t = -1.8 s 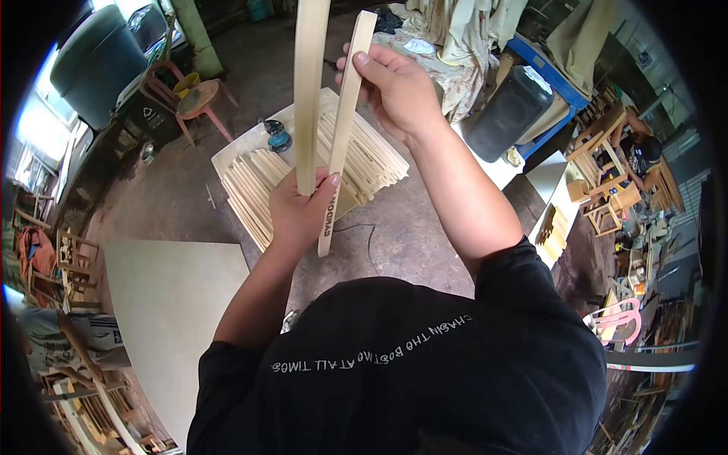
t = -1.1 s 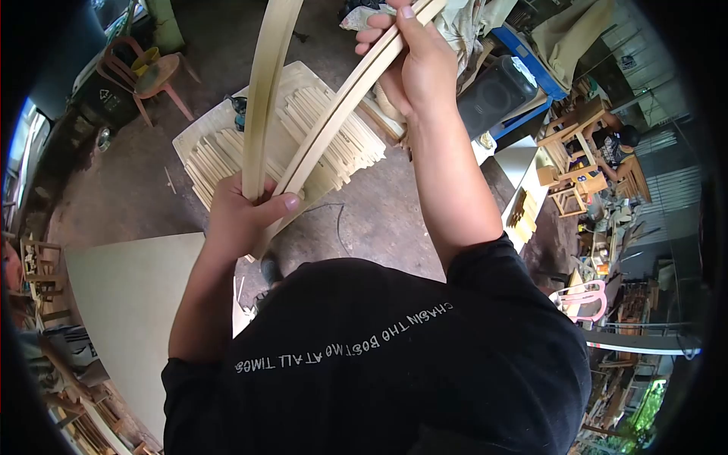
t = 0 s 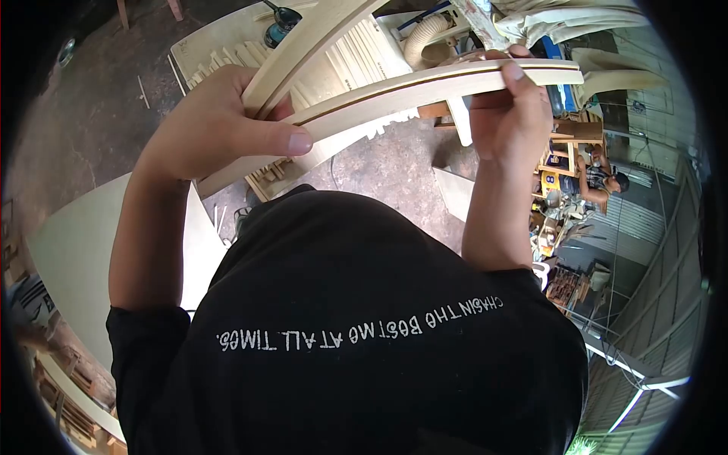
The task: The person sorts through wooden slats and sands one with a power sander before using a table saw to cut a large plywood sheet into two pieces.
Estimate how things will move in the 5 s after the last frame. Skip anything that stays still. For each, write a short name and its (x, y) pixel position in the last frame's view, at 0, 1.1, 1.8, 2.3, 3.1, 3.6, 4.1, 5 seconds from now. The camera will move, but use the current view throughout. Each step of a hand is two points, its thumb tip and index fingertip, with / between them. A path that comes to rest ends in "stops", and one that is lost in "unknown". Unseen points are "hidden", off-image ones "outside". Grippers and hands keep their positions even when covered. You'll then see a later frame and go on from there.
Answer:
wooden slat with printed lettering: (392, 96) (379, 88) (359, 155) (249, 83) (376, 121) (484, 215) (503, 222) (550, 142)
wooden slat with printed lettering: (313, 36) (368, 38) (383, 92) (418, 163) (445, 190) (469, 146) (499, 141) (563, 155)
left hand: (293, 150)/(277, 127) (298, 139)/(272, 129) (322, 157)/(296, 162) (235, 135)/(245, 131) (387, 174)/(386, 159) (464, 242)/(482, 232) (488, 242)/(507, 219) (533, 184)/(534, 176)
right hand: (512, 68)/(513, 49) (442, 58)/(502, 46) (314, 195)/(319, 162) (424, 164)/(417, 171) (444, 186)/(437, 188) (481, 142)/(465, 126) (512, 147)/(495, 135) (595, 157)/(595, 135)

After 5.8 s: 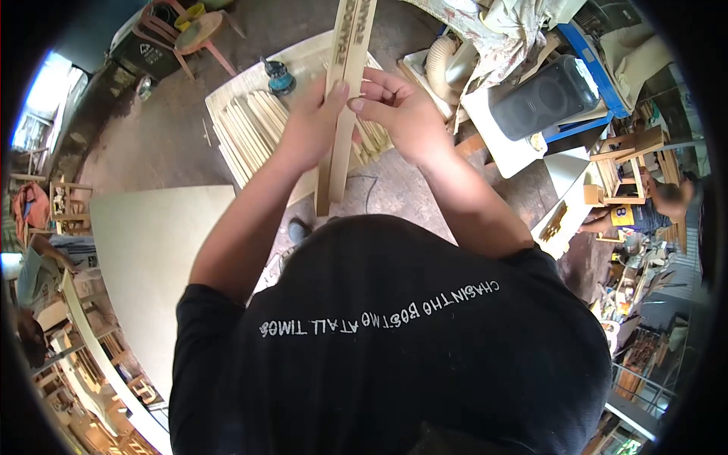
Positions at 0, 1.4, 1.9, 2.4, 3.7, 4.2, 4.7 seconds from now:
wooden slat with printed lettering: (336, 85) (297, 129) (339, 101) (344, 95) (345, 106) stops
wooden slat with printed lettering: (354, 85) (304, 126) (348, 96) (354, 88) stops
pile of wooden slats: (370, 125) (370, 125) (370, 125) (363, 103) (369, 92) (377, 92) (381, 97)
left hand: (345, 84)/(355, 82) (307, 130)/(305, 132) (354, 98)/(327, 99) (367, 86)/(339, 98) (343, 91)/(330, 100) (374, 51)/(363, 48) (377, 59)/(369, 56)
right hand: (358, 100)/(353, 76) (377, 170)/(378, 169) (398, 85)/(403, 81) (371, 87)/(396, 83) (407, 88)/(412, 96) (426, 111)/(411, 121) (423, 119)/(413, 127)

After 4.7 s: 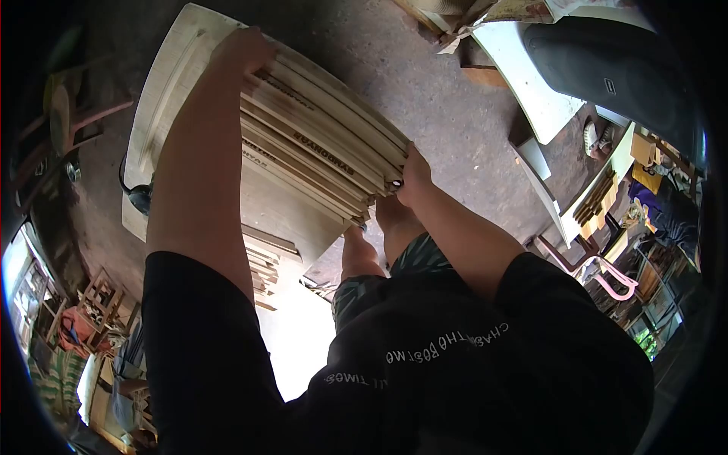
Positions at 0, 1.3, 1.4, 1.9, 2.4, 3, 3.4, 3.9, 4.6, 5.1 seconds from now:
wooden slat with printed lettering: (275, 173) (262, 165) (261, 164) (264, 164) (262, 164) (265, 166) (262, 165) stops
pile of wooden slats: (322, 134) (293, 133) (295, 130) (292, 134) (293, 136) (288, 137) (293, 137) stops
left hand: (276, 45)/(258, 39) (268, 165)/(268, 170) (273, 162)/(274, 168) (274, 166)/(275, 168) (270, 169)/(267, 171) (274, 172)/(278, 173) (271, 171)/(276, 174) (270, 173)/(275, 174) (279, 175)/(266, 167) (293, 255)/(284, 238)
right hand: (412, 143)/(397, 150) (300, 108)/(325, 86) (304, 97)/(329, 79) (322, 110)/(321, 83) (324, 103)/(325, 87) (305, 119)/(311, 102) (322, 98)/(339, 82) (318, 102)/(337, 92) (325, 112)/(343, 101) (341, 123)/(361, 101)

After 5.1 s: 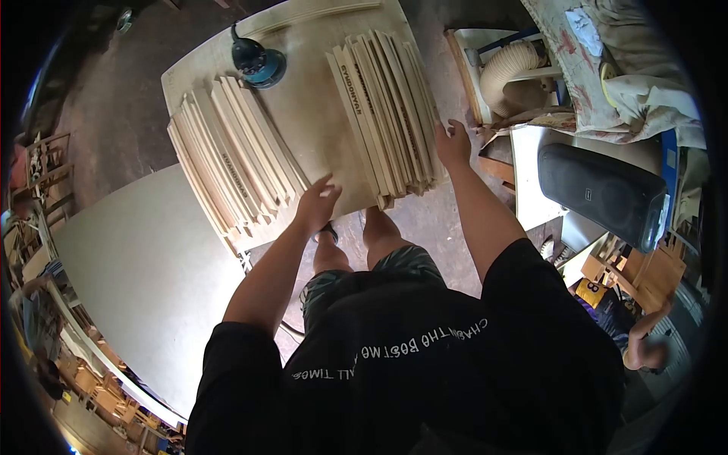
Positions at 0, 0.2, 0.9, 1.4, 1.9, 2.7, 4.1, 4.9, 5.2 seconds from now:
pile of wooden slats: (233, 157) (233, 157) (233, 157) (228, 162) (223, 164) (215, 164) (218, 161) (206, 165) (208, 165)
plain wooden slat: hidden hidden (202, 215) (203, 207) (202, 207) (210, 175) hidden hidden hidden
left hand: (339, 189)/(329, 176) (300, 238)/(296, 222) (204, 229)/(202, 227) (211, 201)/(204, 202) (204, 202)/(206, 204) (202, 164)/(208, 160) (202, 164)/(194, 169) (199, 164)/(186, 165) (203, 158)/(186, 163)
right hand: (436, 122)/(448, 120) (434, 157)/(449, 147) (304, 204)/(314, 187) (271, 167)/(287, 149) (265, 162)/(278, 157) (235, 160)/(242, 150) (230, 171)/(253, 150) (209, 174)/(214, 157) (221, 162)/(227, 149)

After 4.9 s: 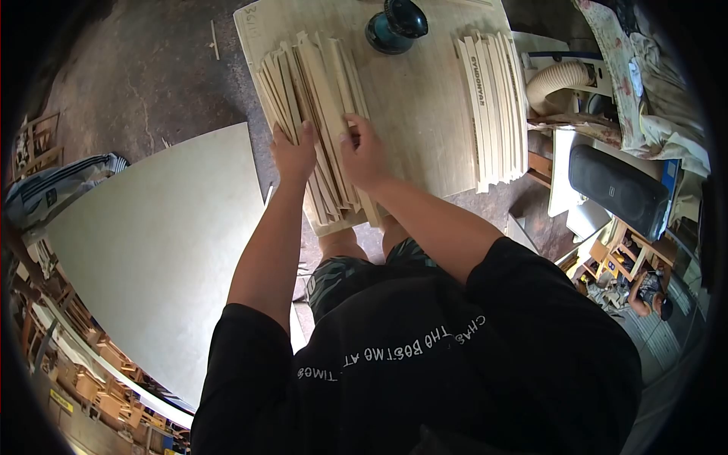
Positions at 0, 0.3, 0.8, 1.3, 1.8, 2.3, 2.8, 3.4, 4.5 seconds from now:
left hand: (310, 123)/(274, 124) (321, 116)/(282, 120) (315, 117)/(278, 126) (296, 123)/(275, 129) (293, 136)/(281, 138) (295, 137)/(280, 138) (301, 138)/(283, 138) (343, 140)/(304, 122) (304, 138)/(285, 140)
right hand: (342, 136)/(349, 117) (352, 125)/(357, 110) (356, 113)/(373, 111) (348, 124)/(365, 113) (346, 127)/(356, 118) (353, 119)/(367, 111) (359, 128)/(369, 120) (348, 116)/(375, 97) (428, 168)/(443, 130)

